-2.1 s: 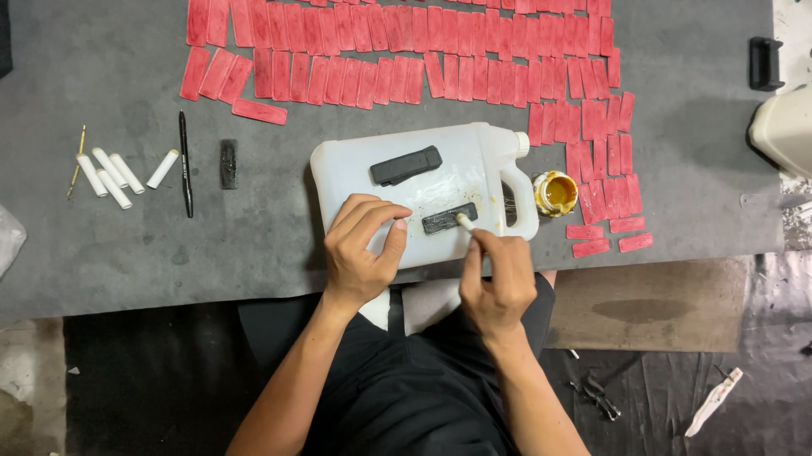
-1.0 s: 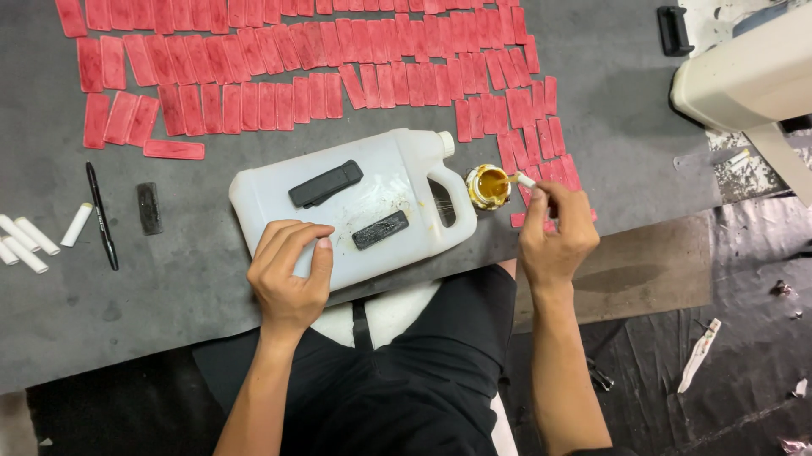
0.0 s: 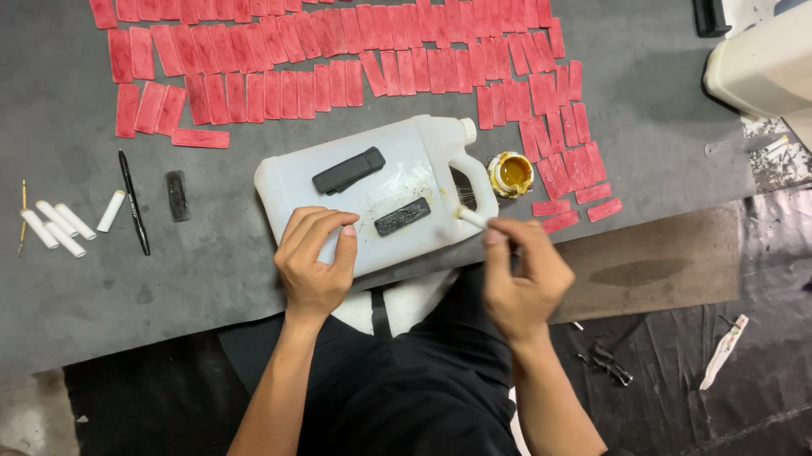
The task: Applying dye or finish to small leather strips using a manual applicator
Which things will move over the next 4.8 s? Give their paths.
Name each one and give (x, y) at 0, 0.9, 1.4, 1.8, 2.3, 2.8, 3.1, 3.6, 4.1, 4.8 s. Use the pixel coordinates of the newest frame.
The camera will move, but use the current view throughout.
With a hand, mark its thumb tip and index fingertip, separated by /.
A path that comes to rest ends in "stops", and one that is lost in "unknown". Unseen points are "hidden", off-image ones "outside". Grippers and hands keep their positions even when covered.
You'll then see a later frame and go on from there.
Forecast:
white applicator stick: (472, 218) (425, 202) (430, 212) (396, 235) (425, 215) (406, 213) (423, 222) (424, 222) (468, 246) (473, 241)
left hand: (345, 221)/(356, 220) (339, 224)/(349, 222) (341, 224)/(352, 220) (342, 224)/(353, 221) (342, 225)/(352, 223) (342, 225)/(354, 222) (344, 225)/(354, 223) (343, 227)/(353, 222) (378, 248)/(367, 217) (384, 243)/(384, 227)
right hand: (492, 226)/(489, 223) (436, 209)/(429, 207) (444, 219)/(436, 217) (406, 244)/(399, 244) (439, 225)/(432, 224) (419, 220)/(411, 219) (434, 234)/(428, 233) (432, 232)/(425, 234) (489, 257)/(486, 251) (495, 253)/(493, 244)

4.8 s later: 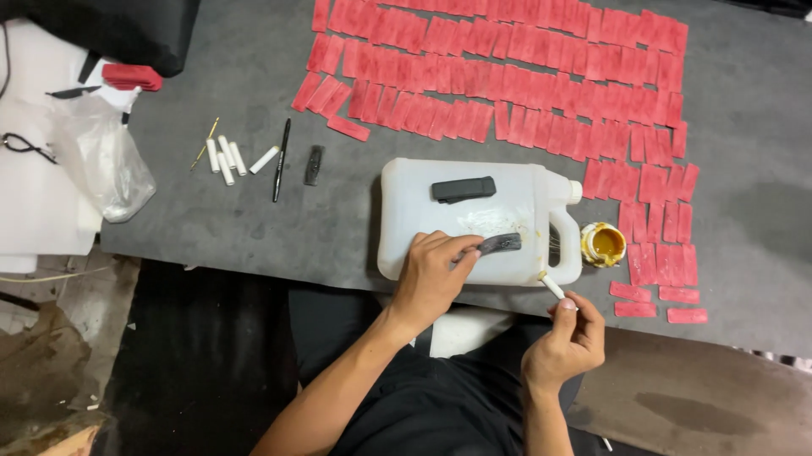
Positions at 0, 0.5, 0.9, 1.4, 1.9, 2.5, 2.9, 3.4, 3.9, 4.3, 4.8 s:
white applicator stick: (553, 286) (556, 282) (543, 276) (536, 273) (532, 266) (532, 268) (533, 269) (538, 273) (538, 273) (536, 272) (545, 281)
black leather strip: (496, 244) (383, 182) (335, 172) (336, 174) (338, 183) (343, 193) (338, 181) (332, 161) stops
left hand: (476, 255)/(482, 242) (357, 201)/(354, 188) (325, 190)/(318, 182) (317, 188)/(319, 191) (320, 201)/(317, 206) (330, 208)/(321, 223) (338, 198)/(323, 206) (339, 177)/(322, 186) (315, 182)/(321, 176) (308, 184)/(316, 174) (392, 175)/(402, 178)
right hand: (573, 304)/(572, 295) (574, 301)/(573, 293) (561, 293)/(561, 285) (555, 290)/(556, 281) (550, 283)/(551, 275) (553, 285)/(552, 278) (553, 286)/(552, 278) (558, 289)/(557, 282) (558, 289)/(558, 282) (558, 289)/(558, 281) (566, 297)/(565, 289)

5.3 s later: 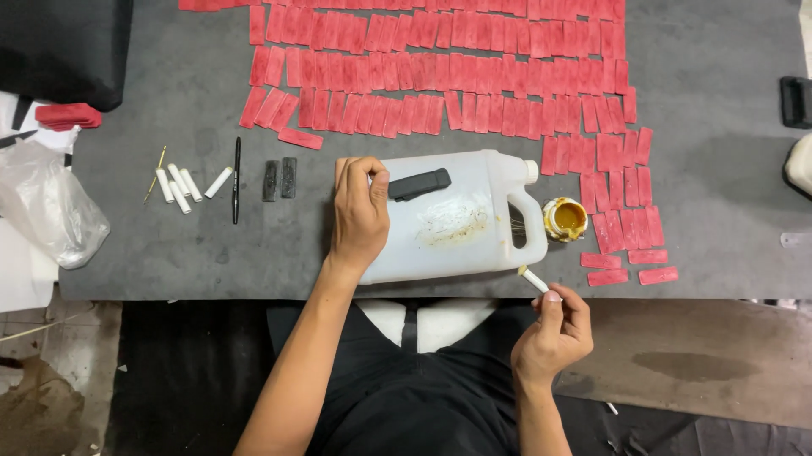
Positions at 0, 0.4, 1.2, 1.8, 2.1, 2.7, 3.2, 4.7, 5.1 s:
white applicator stick: (534, 280) (534, 282) (526, 265) (506, 190) stops
left hand: (378, 175)/(382, 179) (383, 179)/(383, 196) (404, 175)/(393, 198) (392, 173)/(394, 189) (402, 174)/(394, 196) (391, 174)/(400, 163) (381, 169)/(386, 156) (372, 168)/(377, 160) (380, 166)/(379, 164)
right hand: (556, 295)/(554, 287) (556, 297)/(555, 292) (545, 274)/(547, 269) (521, 200)/(522, 191) stops

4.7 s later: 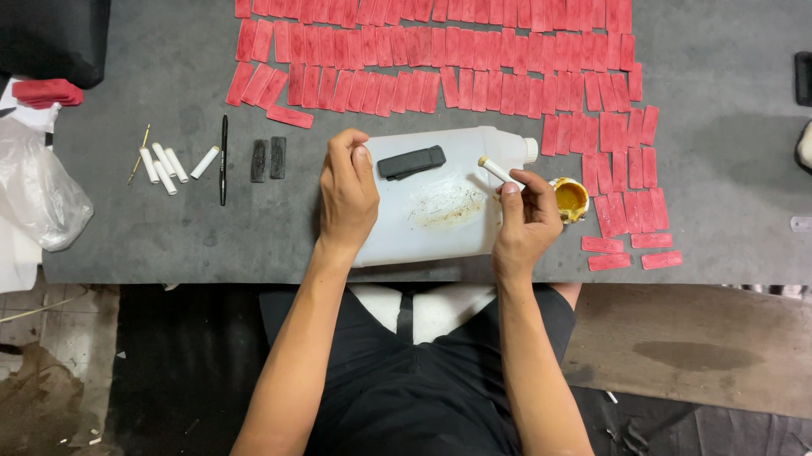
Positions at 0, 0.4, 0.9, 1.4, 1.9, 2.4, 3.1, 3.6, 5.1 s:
white applicator stick: (497, 171) (498, 171) (498, 170) (499, 170) (497, 171) (534, 184) (576, 195) (591, 213) (455, 197)
black leather strip: (411, 161) (411, 161) (411, 161) (411, 161) (416, 160) (444, 203) stops
left hand: (356, 146)/(362, 137) (365, 143)/(364, 141) (358, 143)/(365, 141) (364, 145)/(364, 131) (413, 165)/(406, 157) (452, 214)/(439, 205) (427, 184)/(430, 189) (413, 176)/(418, 184) (374, 163)/(387, 175)
right hand: (510, 182)/(513, 175) (510, 182)/(514, 174) (513, 181)/(516, 174) (511, 182)/(516, 174) (509, 183)/(514, 174) (551, 203)/(555, 193) (585, 196)/(584, 192) (601, 216)/(599, 212) (469, 204)/(464, 200)

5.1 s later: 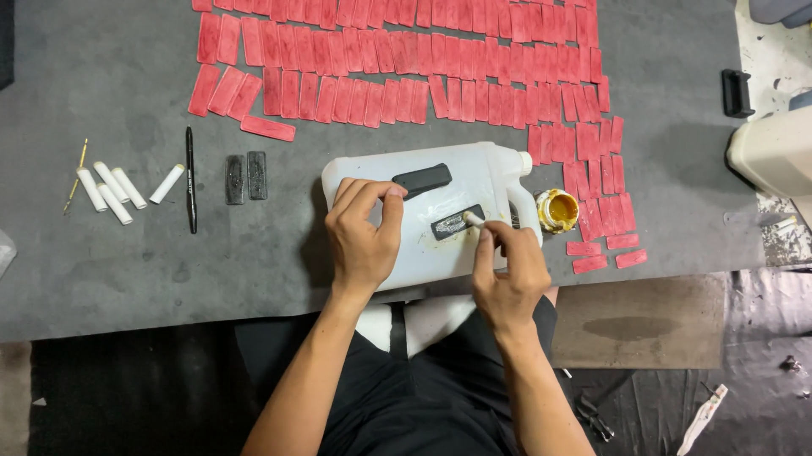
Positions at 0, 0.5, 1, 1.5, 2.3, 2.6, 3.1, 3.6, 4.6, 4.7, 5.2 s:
white applicator stick: (475, 220) (447, 233) (484, 223) (504, 200) (490, 222) (490, 224) (454, 240) (451, 233) (471, 221) (491, 210) (490, 226)
right hand: (490, 227)/(485, 224) (459, 239)/(456, 237) (505, 227)/(498, 226) (526, 207)/(523, 200) (503, 228)/(499, 226) (504, 230)/(498, 229) (469, 248)/(465, 248) (466, 241)/(459, 240) (485, 228)/(479, 227) (506, 214)/(500, 213) (501, 235)/(496, 235)

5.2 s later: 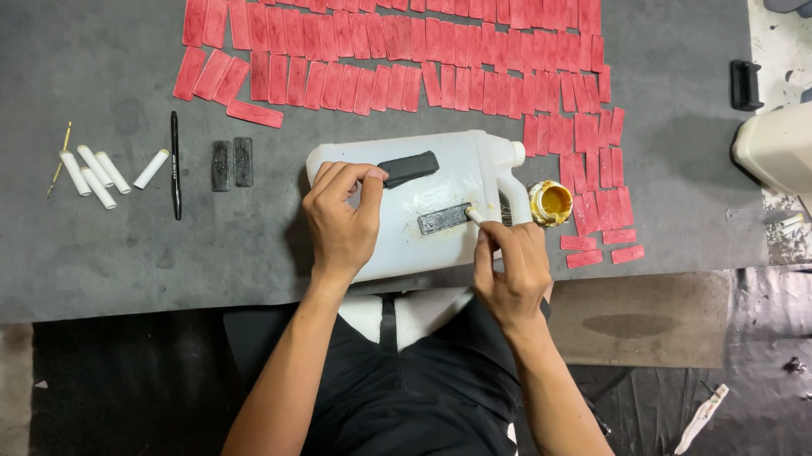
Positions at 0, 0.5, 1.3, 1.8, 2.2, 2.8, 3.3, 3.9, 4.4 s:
white applicator stick: (475, 215) (463, 227) (468, 223) (481, 213) (451, 215) (453, 213) (417, 232) (485, 220) (458, 267)
left hand: (373, 171)/(385, 182) (373, 172)/(385, 183) (373, 173)/(385, 183) (373, 173)/(385, 183) (373, 172)/(385, 182) (373, 172)/(385, 183) (370, 172)/(384, 184) (374, 175)/(386, 185) (360, 181)/(380, 165)
right hand: (486, 225)/(480, 225) (474, 238)/(468, 239) (479, 233)/(472, 233) (495, 223)/(488, 221) (461, 225)/(456, 223) (464, 225)/(457, 223) (429, 246)/(422, 246) (501, 230)/(495, 230) (474, 274)/(471, 271)

